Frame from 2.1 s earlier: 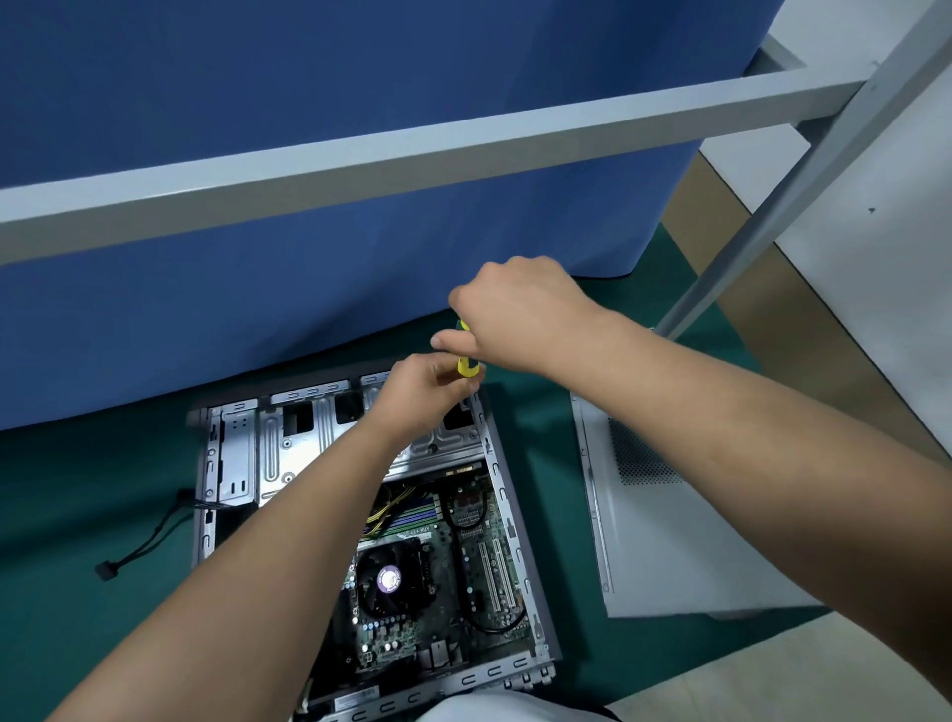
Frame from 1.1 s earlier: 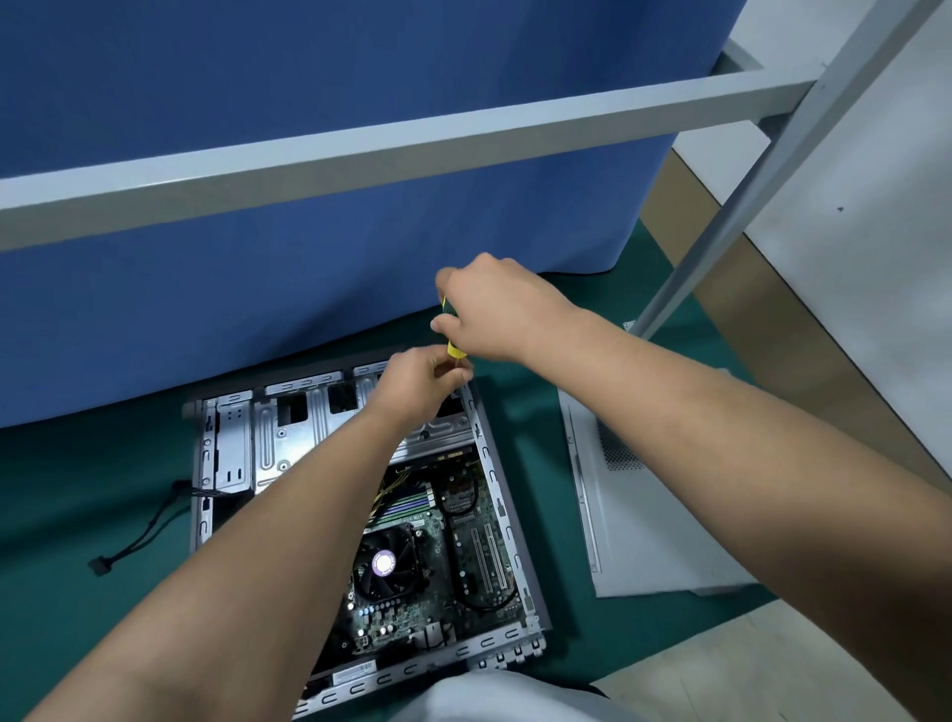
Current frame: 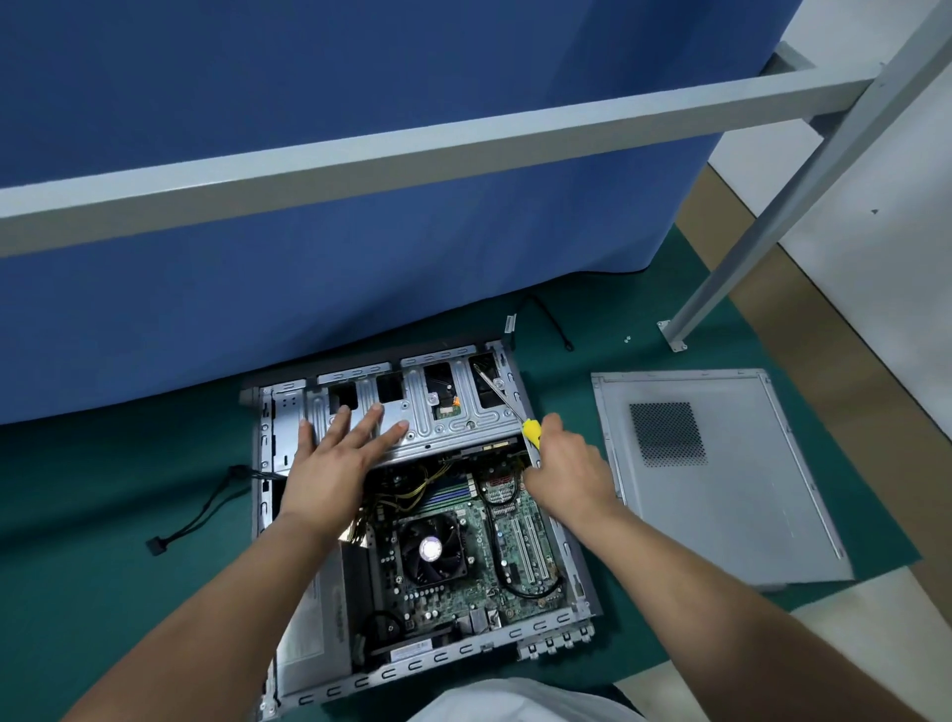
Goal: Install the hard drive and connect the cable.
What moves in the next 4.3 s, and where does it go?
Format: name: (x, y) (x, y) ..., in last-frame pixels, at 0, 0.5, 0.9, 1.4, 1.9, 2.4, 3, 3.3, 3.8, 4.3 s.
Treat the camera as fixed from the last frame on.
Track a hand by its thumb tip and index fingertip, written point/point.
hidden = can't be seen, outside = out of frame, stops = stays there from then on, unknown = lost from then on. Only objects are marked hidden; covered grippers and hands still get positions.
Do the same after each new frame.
yellow and black screwdriver: (530, 429) (569, 414) (591, 429) (581, 442) (581, 441) hidden hidden hidden hidden hidden
black power cable with connectors: (213, 503) (213, 503) (213, 503) (213, 503) (213, 503) (233, 494) (329, 446) (402, 483) (490, 491) (537, 523)
left hand: (336, 468)/(400, 410) (415, 455)/(430, 405) (450, 415)/(437, 372) (449, 412)/(435, 371) (448, 419)/(439, 379) (308, 455)/(287, 465) (353, 493)/(353, 491) (395, 535)/(399, 514) (435, 556)/(454, 526) (448, 594)/(438, 574)
right hand: (546, 468)/(550, 442) (550, 444)/(579, 433) (588, 437)/(595, 449) (608, 459)/(597, 451) (577, 417)/(590, 423) (514, 473)/(545, 421) (409, 447)/(420, 436) (370, 415)/(373, 416) (515, 391)/(505, 394) (546, 405)/(526, 434)

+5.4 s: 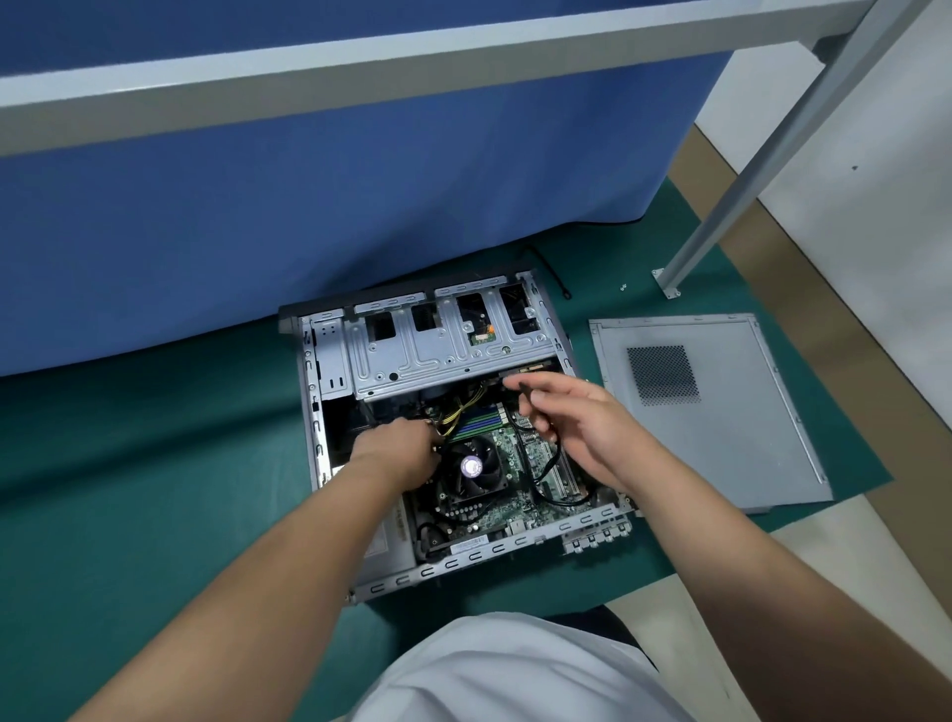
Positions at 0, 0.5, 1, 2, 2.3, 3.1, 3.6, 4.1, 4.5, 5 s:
black power cable with connectors: (553, 457) (522, 467) (527, 468) (541, 423) (535, 424) (546, 422) stops
left hand: (433, 449)/(440, 439) (502, 433)/(507, 425) (499, 421)/(511, 430) (537, 388)/(548, 386) (536, 402)/(543, 394) (539, 388)/(542, 383) (536, 383)/(540, 376) (536, 383)/(535, 381) (526, 383)/(530, 384) (527, 378)/(501, 345)
right hand: (530, 403)/(509, 385) (510, 436)/(508, 414) (528, 434)/(517, 417) (551, 388)/(556, 380) (554, 389)/(554, 388) (556, 385)/(552, 378) (554, 378)/(549, 375) (553, 376)/(548, 375) (553, 374)/(547, 373) (552, 377)/(554, 340)

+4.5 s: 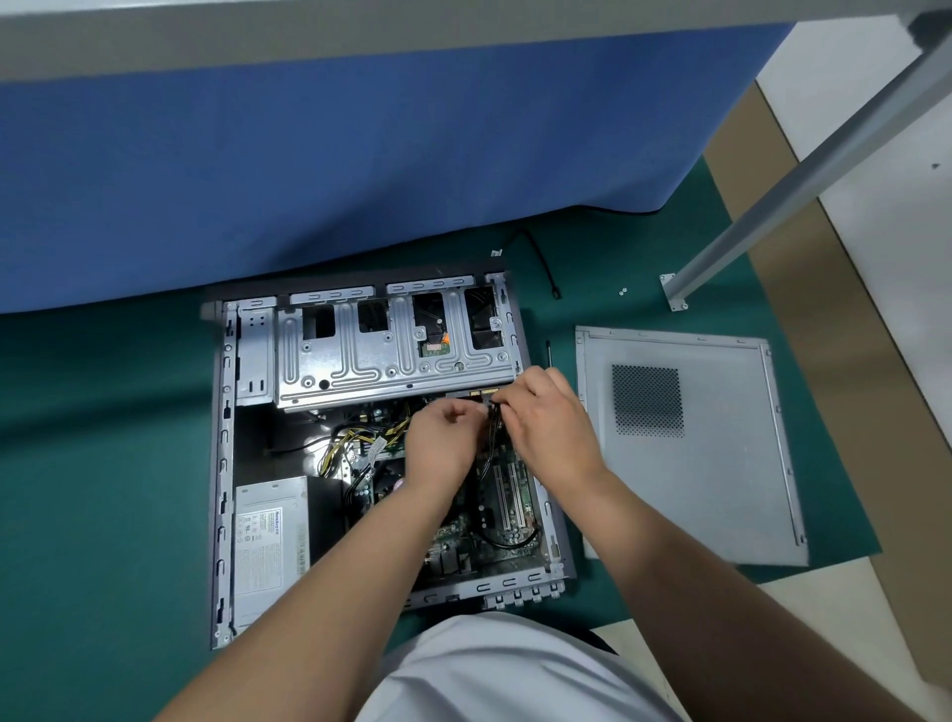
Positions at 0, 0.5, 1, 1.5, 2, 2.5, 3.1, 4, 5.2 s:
black power cable with connectors: (488, 451) (489, 454) (489, 454) (497, 429) (451, 542) (444, 526) (454, 524) (438, 531) (445, 522)
left hand: (477, 408)/(482, 410) (479, 404)/(457, 359) (477, 401)/(466, 356) (366, 467)/(363, 447) (350, 445)/(349, 444) (364, 461)/(379, 420) (337, 469)/(386, 429) (363, 514)/(408, 481) (364, 464)/(375, 440)
right hand: (508, 404)/(503, 400) (509, 405)/(518, 362) (507, 403)/(515, 360) (470, 524)/(449, 514) (495, 522)/(480, 520) (501, 511)/(478, 498) (510, 527)/(479, 507) (479, 520)/(471, 515) (456, 537)/(472, 507)

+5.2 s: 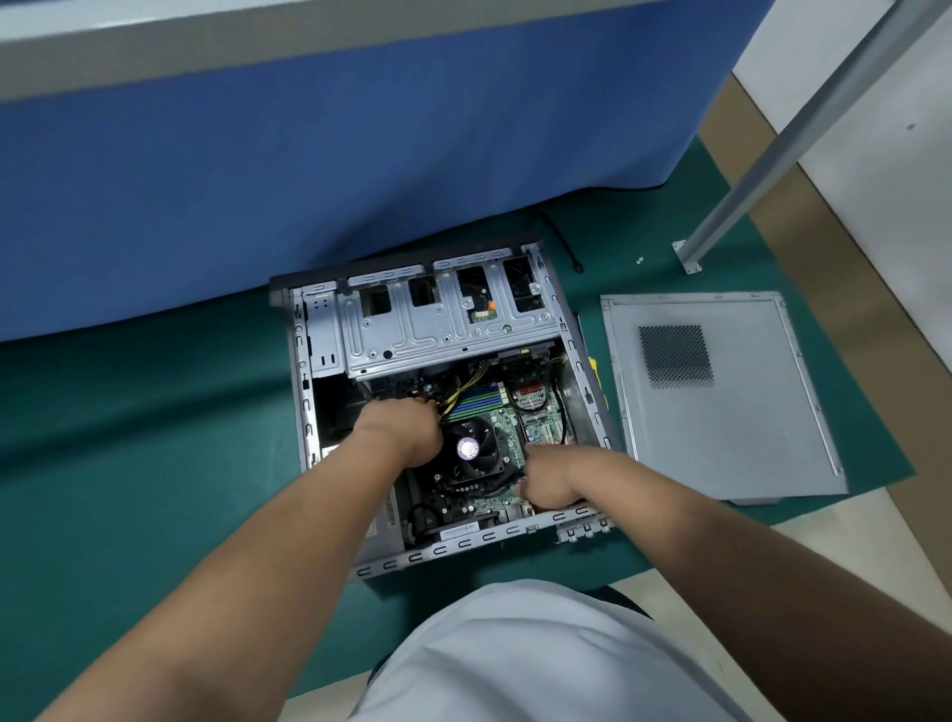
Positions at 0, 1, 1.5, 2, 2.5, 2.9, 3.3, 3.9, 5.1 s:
black power cable with connectors: (503, 479) (539, 446) stops
black SATA data cable with white tag: (547, 222) (547, 222) (547, 222) (547, 222) (547, 222) (544, 218) (570, 167) (472, 323) (491, 329)
left hand: (427, 427)/(430, 409) (427, 389)/(454, 335) (396, 368)/(476, 311) (456, 320)/(461, 298) (470, 277)/(459, 247) (466, 282)/(456, 250) (471, 267)/(463, 246) (464, 325)/(486, 333) (501, 398)/(505, 401)
right hand: (520, 484)/(528, 461) (556, 364)/(557, 327) (578, 386)/(576, 313) (561, 344)/(568, 315) (589, 277)/(589, 271) (579, 272)/(579, 270) (589, 240)/(591, 238) (544, 319)/(538, 312) (482, 326)/(487, 339)

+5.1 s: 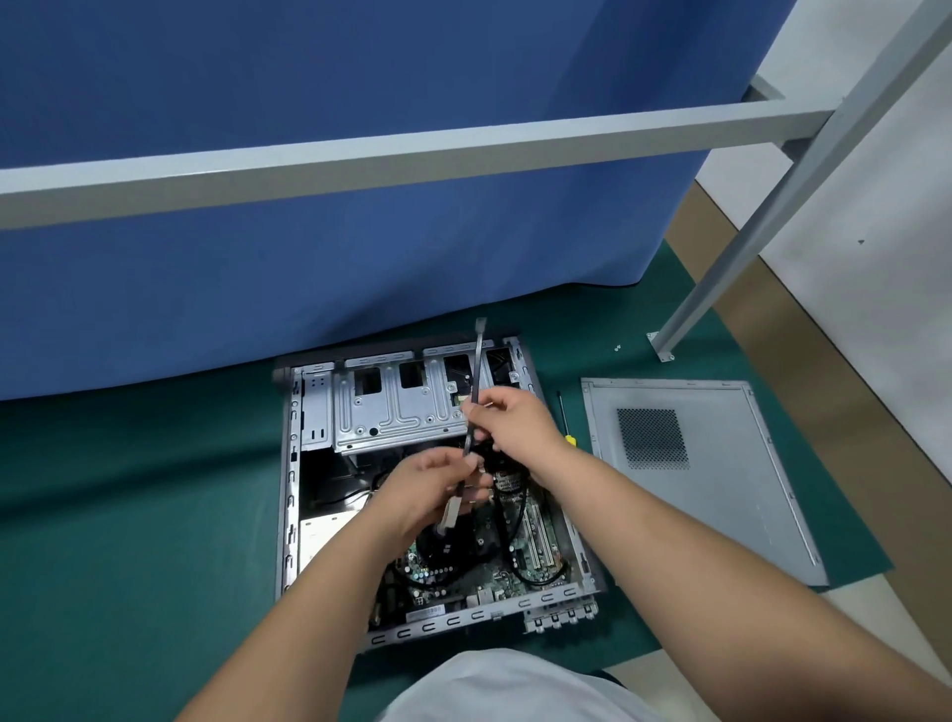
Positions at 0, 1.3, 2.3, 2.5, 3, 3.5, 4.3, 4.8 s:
black SATA data cable with white tag: (473, 405) (472, 398) (482, 381) (480, 376) (483, 375) (485, 377) (485, 382) (489, 393)
left hand: (476, 469)/(481, 472) (478, 487)/(483, 474) (493, 466)/(491, 471) (496, 465)/(496, 461) (495, 466)/(493, 459) (499, 467)/(492, 465) (501, 467)/(492, 462) (506, 475)/(494, 474)
right hand: (463, 401)/(467, 413) (489, 395)/(474, 375) (491, 386)/(485, 354) stops

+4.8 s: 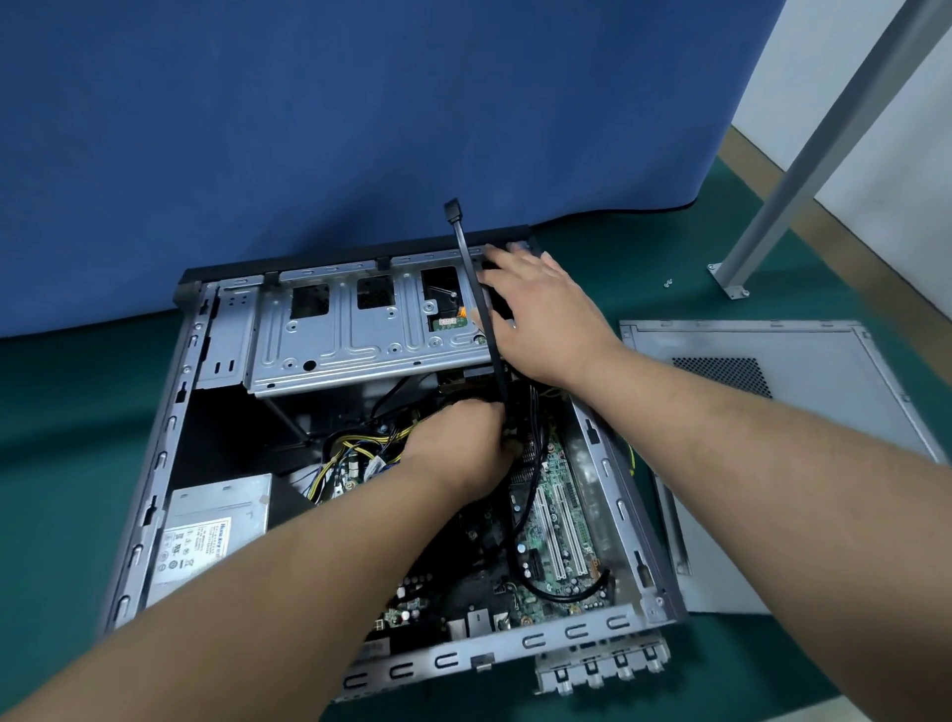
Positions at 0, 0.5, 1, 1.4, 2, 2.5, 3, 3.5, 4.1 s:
black SATA data cable with white tag: (486, 323) (490, 340) (513, 330) (499, 310) (506, 426) (507, 421) stops
left hand: (511, 438)/(495, 436) (392, 342)/(399, 297) (389, 342)/(390, 289) (386, 335)/(387, 285) (490, 386)/(496, 378) (501, 391)/(503, 392) (502, 394)/(508, 388) (499, 392)/(504, 387) (499, 385)/(503, 382)
right hand: (483, 302)/(479, 270) (496, 305)/(480, 271) (521, 278)/(481, 276) (497, 185)/(469, 196) (490, 360)/(489, 361) (533, 314)/(544, 267) (540, 317)/(549, 259) stops

